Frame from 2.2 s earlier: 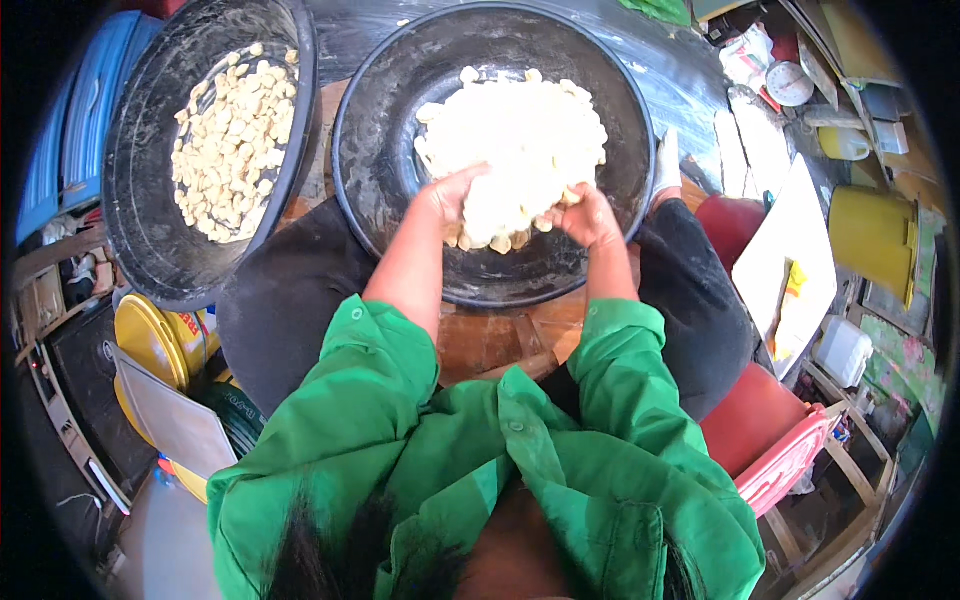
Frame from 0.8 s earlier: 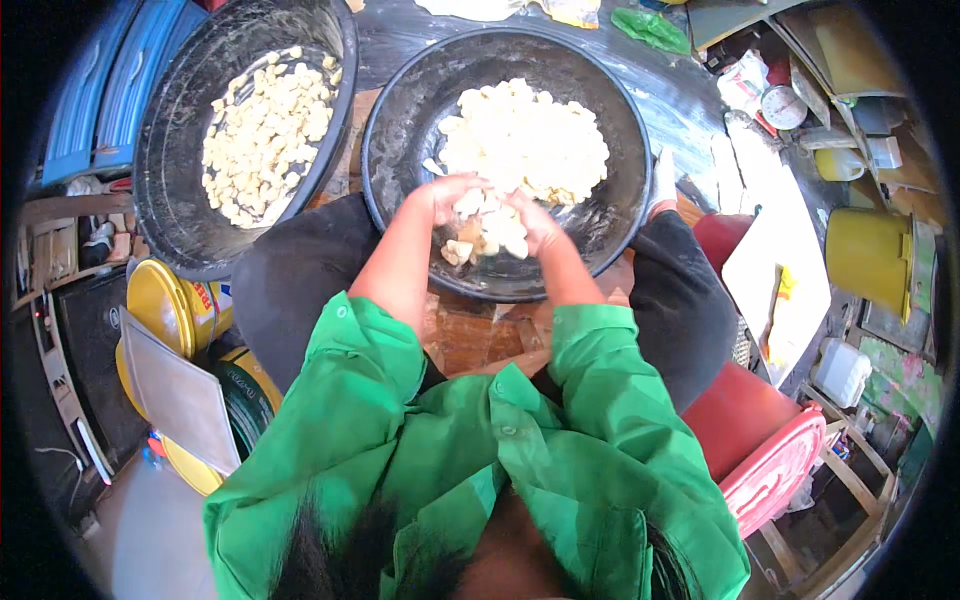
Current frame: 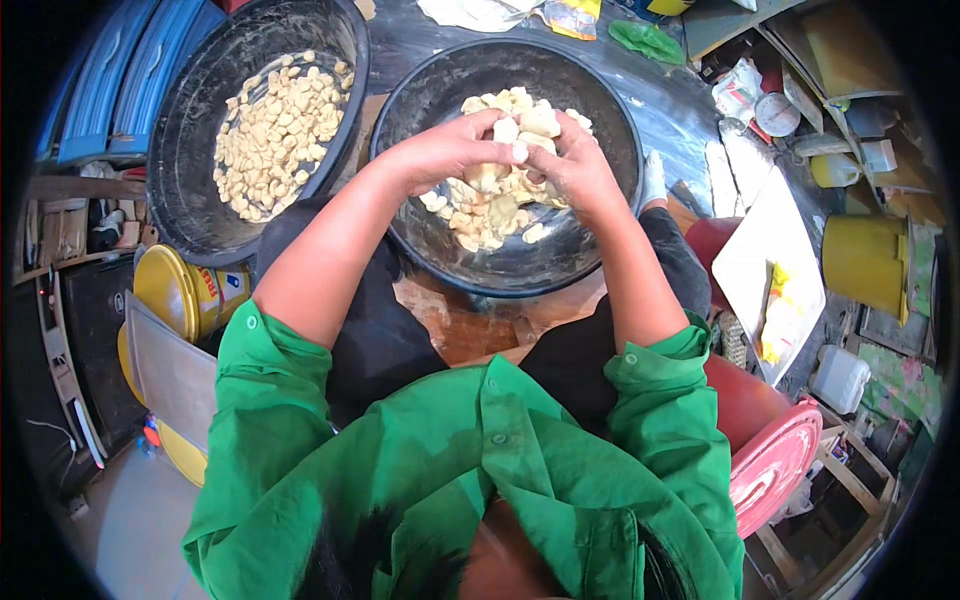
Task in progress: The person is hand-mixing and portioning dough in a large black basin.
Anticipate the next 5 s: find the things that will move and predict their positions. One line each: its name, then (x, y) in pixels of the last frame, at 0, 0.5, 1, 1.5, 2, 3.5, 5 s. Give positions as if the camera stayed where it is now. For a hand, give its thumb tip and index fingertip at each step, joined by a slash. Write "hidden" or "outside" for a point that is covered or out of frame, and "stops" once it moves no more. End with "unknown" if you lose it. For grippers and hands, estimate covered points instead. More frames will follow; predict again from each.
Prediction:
clump of pale dough: (519, 135) (464, 150) (422, 151) (405, 141) (419, 128) (429, 134) (440, 135)
left hand: (516, 145)/(525, 135) (468, 165)/(462, 130) (426, 164)/(420, 137) (413, 154)/(406, 129) (420, 140)/(414, 117) (434, 149)/(427, 122) (442, 151)/(438, 121)
right hand: (524, 154)/(524, 118) (535, 184)/(543, 183) (415, 234)/(429, 219) (424, 129)/(435, 120) (462, 242)/(461, 229) (525, 213)/(527, 186) (538, 247)/(546, 216)

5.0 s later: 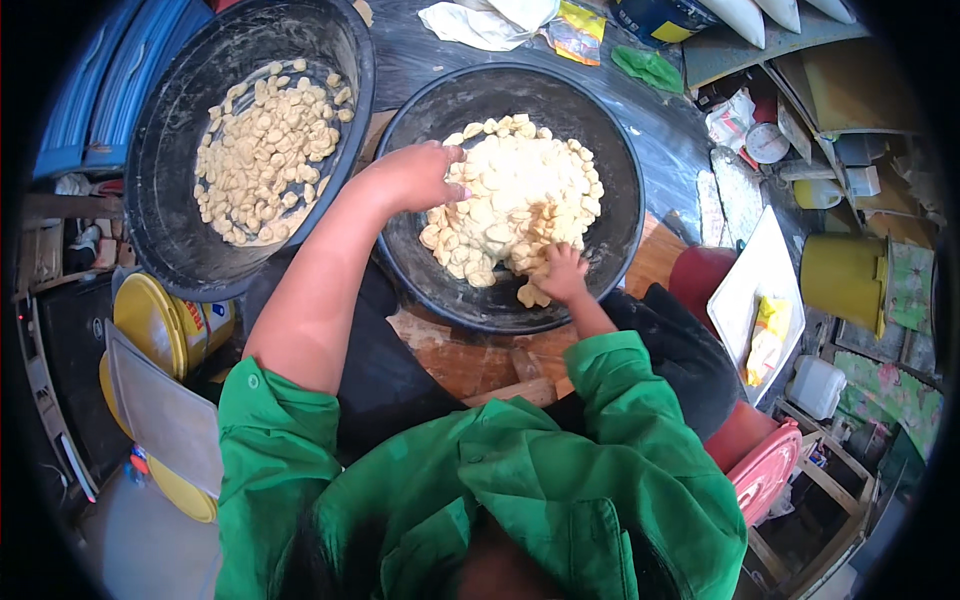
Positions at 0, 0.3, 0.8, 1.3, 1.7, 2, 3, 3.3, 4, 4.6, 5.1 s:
clump of pale dough: (461, 175) (469, 174) (477, 176) (631, 178) (556, 197) (561, 226) (549, 254) (539, 251) (543, 240) (543, 262) (547, 264)
left hand: (464, 195)/(457, 158) (472, 194)/(464, 158) (474, 196)/(467, 163) (529, 117)/(615, 151) (525, 119)/(589, 152) (537, 144)/(585, 175) (564, 216)/(579, 207) (557, 240)/(577, 208) (554, 230)/(572, 196) (546, 271)/(568, 178) (543, 288)/(577, 233)
right hand: (538, 279)/(547, 248) (537, 228)/(563, 205) (617, 220)/(631, 204) (692, 193)/(689, 123) (634, 186)/(641, 138) (585, 191)/(581, 169) (593, 244)/(591, 225) (678, 165)/(669, 147) (638, 180)/(629, 174) (569, 254)/(559, 202) (620, 191)/(612, 170)

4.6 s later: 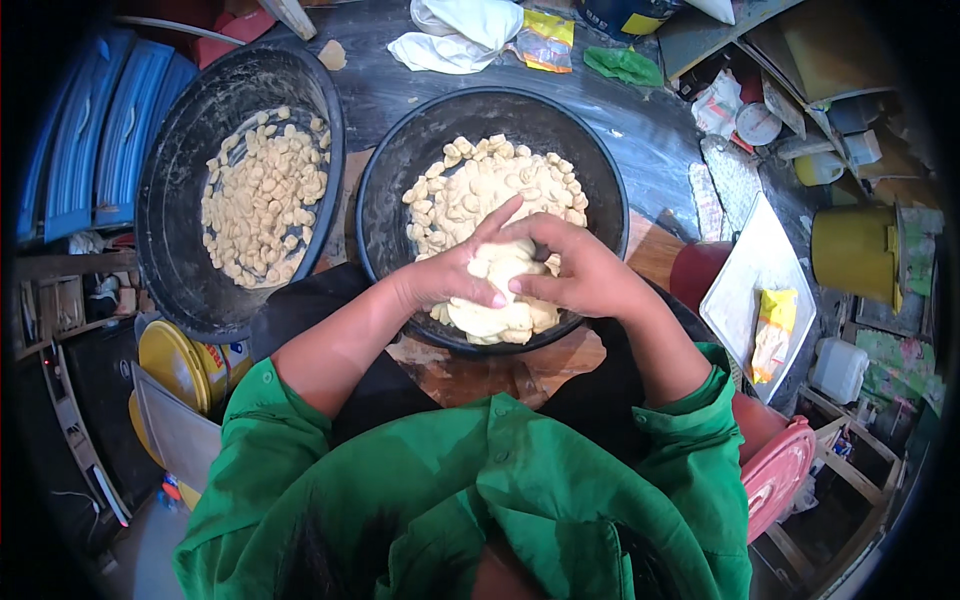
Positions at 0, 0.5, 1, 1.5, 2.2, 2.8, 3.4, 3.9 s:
clump of pale dough: (498, 292) (501, 295) (493, 294) (489, 299) (479, 295) (483, 311) (453, 251) (482, 230)
left hand: (499, 302)/(521, 204) (498, 318)/(537, 257) (492, 310)/(529, 277) (492, 307)/(527, 261) (474, 272)/(522, 240) (495, 283)/(523, 286) (425, 207)/(488, 184) (447, 217)/(497, 174)
right hand: (521, 283)/(504, 234) (564, 213)/(552, 194) (588, 171)/(587, 157) (531, 240)/(519, 218) (585, 168)/(570, 162) (593, 165)/(584, 132) (571, 184)/(561, 158) (536, 210)/(532, 189)

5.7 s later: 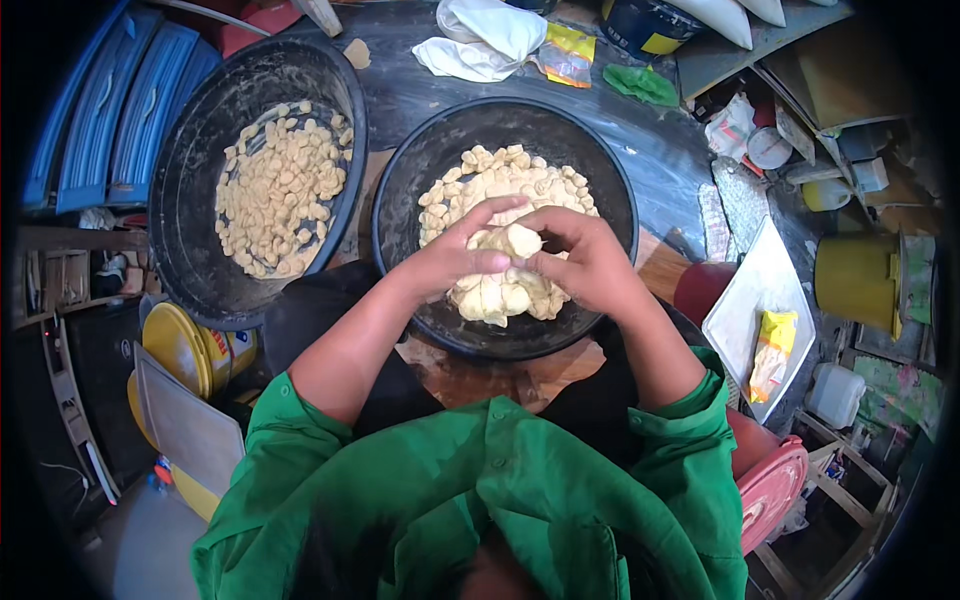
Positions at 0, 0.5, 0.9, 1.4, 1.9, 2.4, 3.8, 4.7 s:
clump of pale dough: (498, 273) (485, 281) (499, 267) (488, 269) (482, 269) (494, 262) (493, 278) (500, 245)
left hand: (506, 272)/(525, 210) (487, 255)/(517, 241) (499, 251)/(519, 226) (485, 241)/(509, 222) (483, 225)/(507, 207) (490, 267)/(512, 198) (494, 274)/(517, 203) (479, 227)/(512, 193)
right hand: (516, 270)/(517, 240) (620, 167)/(608, 142) (560, 212)/(556, 189) (539, 267)/(517, 231) (521, 276)/(502, 246) (541, 250)/(527, 192) (531, 244)/(519, 221) (567, 188)/(562, 170)

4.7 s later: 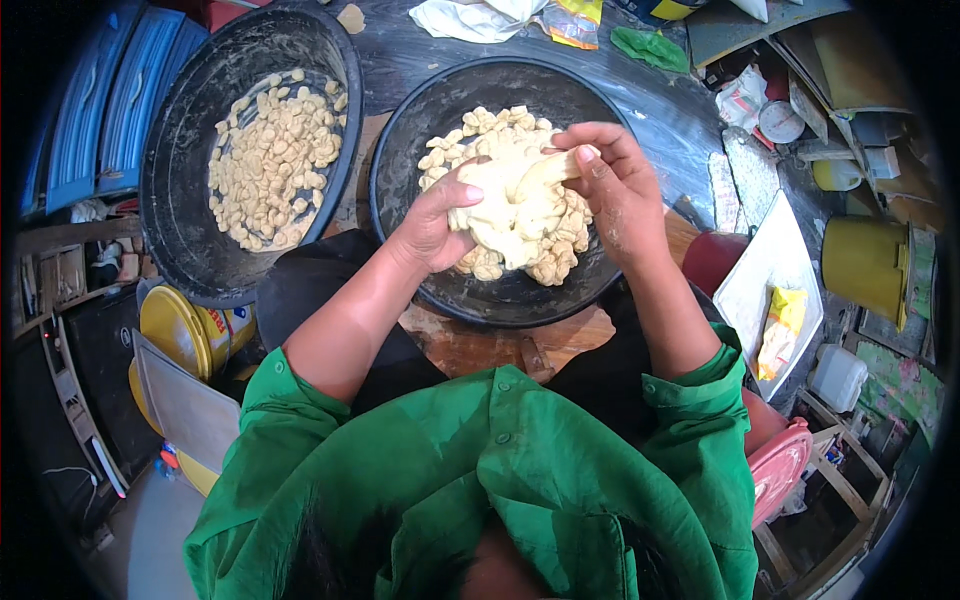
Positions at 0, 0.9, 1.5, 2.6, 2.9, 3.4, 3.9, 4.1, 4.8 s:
clump of pale dough: (507, 207) (485, 206) (484, 194) (497, 202) (483, 211) (507, 201) (514, 219) (532, 232) (582, 236)
left hand: (484, 188)/(519, 153) (485, 193)/(506, 150) (491, 184)/(489, 148) (500, 203)/(509, 171) (483, 202)/(498, 155) (497, 196)/(515, 163) (512, 181)/(538, 177) (512, 176)/(542, 173) (571, 209)/(578, 196)
right hand: (580, 147)/(574, 129) (617, 140)/(607, 105) (530, 183)/(526, 152) (598, 144)/(586, 129) (563, 185)/(547, 158) (585, 155)/(573, 131) (617, 167)/(614, 155) (539, 230)/(535, 186) (617, 218)/(596, 201)

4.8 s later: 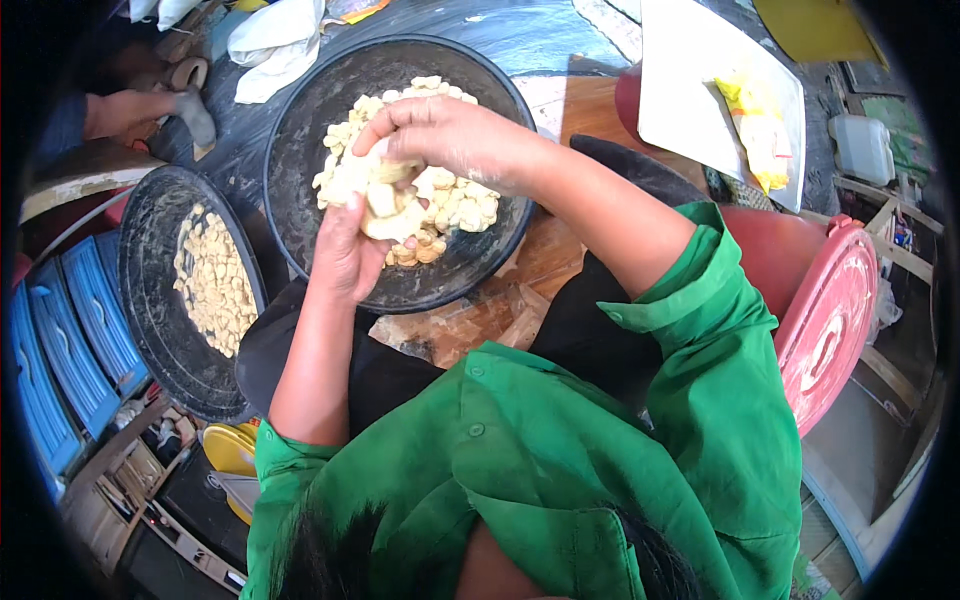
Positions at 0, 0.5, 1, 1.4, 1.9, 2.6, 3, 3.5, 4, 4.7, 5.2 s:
clump of pale dough: (384, 195) (394, 204) (357, 210) (352, 238) (370, 246) (378, 193) (364, 217) (344, 185) (367, 159) (359, 181) (336, 162)
left hand: (340, 188)/(378, 156) (362, 171)/(398, 167) (330, 180)/(353, 166) (293, 205)/(360, 182) (361, 239)/(392, 218) (321, 169)/(377, 150) (361, 198)/(375, 182) (314, 166)/(326, 158) (347, 160)/(350, 146) (329, 164)/(335, 130) (324, 172)/(322, 135)
right hand: (389, 156)/(362, 159) (423, 39)/(420, 46) (387, 186)/(358, 131) (370, 215)/(363, 192) (384, 213)/(353, 197) (398, 189)/(370, 143) (384, 93)/(387, 106) (368, 169)/(358, 145) (371, 160)/(354, 133) (377, 156)/(351, 132) (371, 165)/(338, 140)

